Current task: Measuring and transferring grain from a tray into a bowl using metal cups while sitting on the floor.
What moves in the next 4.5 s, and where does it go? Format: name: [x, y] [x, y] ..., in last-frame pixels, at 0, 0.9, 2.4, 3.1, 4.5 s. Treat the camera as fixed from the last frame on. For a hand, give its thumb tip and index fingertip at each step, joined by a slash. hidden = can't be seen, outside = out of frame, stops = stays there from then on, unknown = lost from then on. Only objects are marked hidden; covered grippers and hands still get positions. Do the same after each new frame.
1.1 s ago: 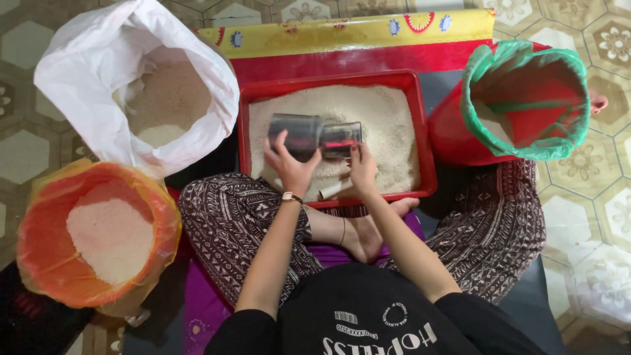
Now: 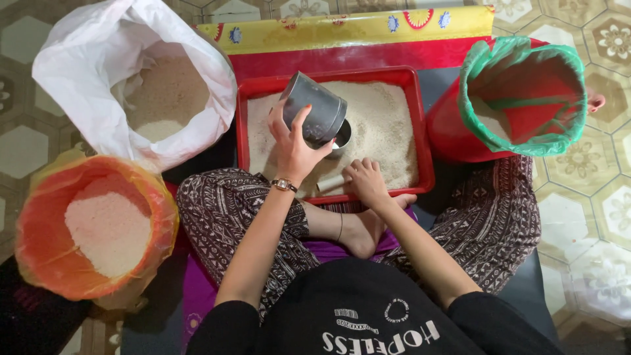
large dark metal cup: [314, 108] [275, 135] [277, 136] [272, 136] [266, 136]
small shiny steel cup: [339, 138] [339, 138] [455, 94] [363, 133] [363, 133]
white cylindrical stick: [336, 181] [324, 154] [341, 180] stops
red bucket with green liner: [511, 101] [511, 101] [511, 101] [513, 99] [527, 88]
left hand: [331, 140]/[310, 105] [291, 138]/[250, 126] [286, 138]/[247, 130] [281, 140]/[243, 130] [269, 143]/[241, 133]
right hand: [351, 183]/[349, 173] [343, 159]/[337, 147] [484, 113]/[467, 110] [472, 128]/[487, 132] [426, 138]/[430, 126]

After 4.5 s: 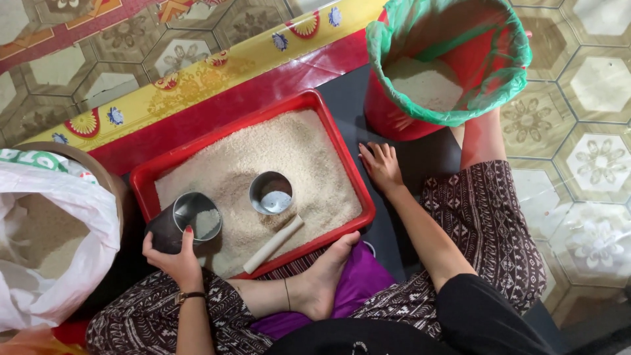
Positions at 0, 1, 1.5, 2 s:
red bucket with green liner: [442, 67] [442, 67] [444, 65] [432, 48]
left hand: [190, 230]/[151, 233] [196, 225]/[154, 229] [198, 225]/[158, 229] [201, 223]/[164, 227]
right hand: [361, 155]/[360, 143] [365, 148]/[370, 149] [421, 119]/[428, 102] [457, 27]/outside

